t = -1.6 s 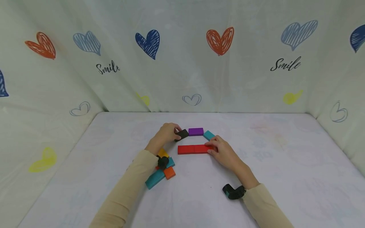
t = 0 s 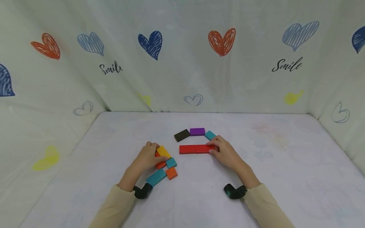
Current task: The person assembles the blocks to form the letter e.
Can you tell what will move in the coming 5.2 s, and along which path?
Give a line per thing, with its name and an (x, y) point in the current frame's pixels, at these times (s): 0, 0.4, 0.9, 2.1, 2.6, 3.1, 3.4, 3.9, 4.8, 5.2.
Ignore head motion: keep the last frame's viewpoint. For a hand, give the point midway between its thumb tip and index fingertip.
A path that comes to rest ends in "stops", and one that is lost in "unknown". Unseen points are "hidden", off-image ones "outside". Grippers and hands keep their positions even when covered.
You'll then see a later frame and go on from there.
yellow rectangular block: (164, 153) (165, 159) (167, 160) (174, 145) (176, 145) stops
small teal square block: (171, 163) (174, 170) stops
small orange square block: (172, 173) (176, 180) (178, 183) stops
left hand: (160, 155) (162, 162) (164, 163) (170, 146) (172, 146) (172, 146) (172, 143) (179, 132) stops

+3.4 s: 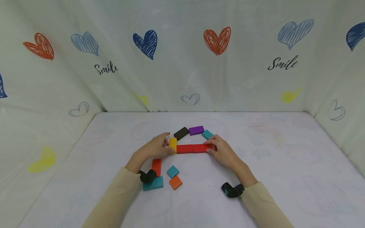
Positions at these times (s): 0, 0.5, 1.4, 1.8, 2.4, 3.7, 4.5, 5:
left hand: (169, 143) (176, 131) (179, 132) (179, 132) (178, 132) (193, 131) stops

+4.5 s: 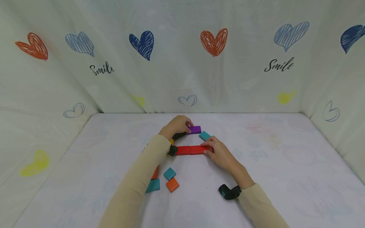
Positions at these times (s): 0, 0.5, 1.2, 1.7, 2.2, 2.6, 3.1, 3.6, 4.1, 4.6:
left hand: (189, 130) (189, 130) (186, 128) (164, 143) (163, 147) stops
right hand: (200, 150) (200, 150) (200, 150) (200, 150) (200, 150) (200, 150) (200, 150) (207, 143) (214, 138) (212, 141)

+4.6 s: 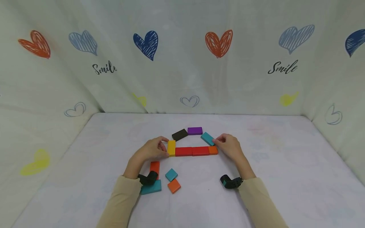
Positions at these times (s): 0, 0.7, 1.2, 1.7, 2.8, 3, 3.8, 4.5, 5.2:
right hand: (214, 142) (215, 144) (215, 143) (216, 139) (203, 152) stops

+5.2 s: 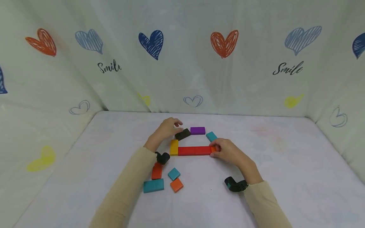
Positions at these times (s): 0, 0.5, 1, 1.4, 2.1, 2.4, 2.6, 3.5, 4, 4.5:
left hand: (179, 128) (191, 131) (192, 132) (192, 132) (193, 131) (192, 130) (192, 130) (182, 133) stops

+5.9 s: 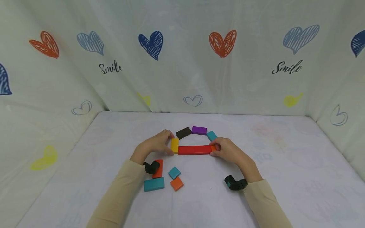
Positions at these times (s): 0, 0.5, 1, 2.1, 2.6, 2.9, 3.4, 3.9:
left hand: (171, 147) (171, 146) (171, 147) (156, 161) (150, 179) (147, 186) (146, 190) (147, 189)

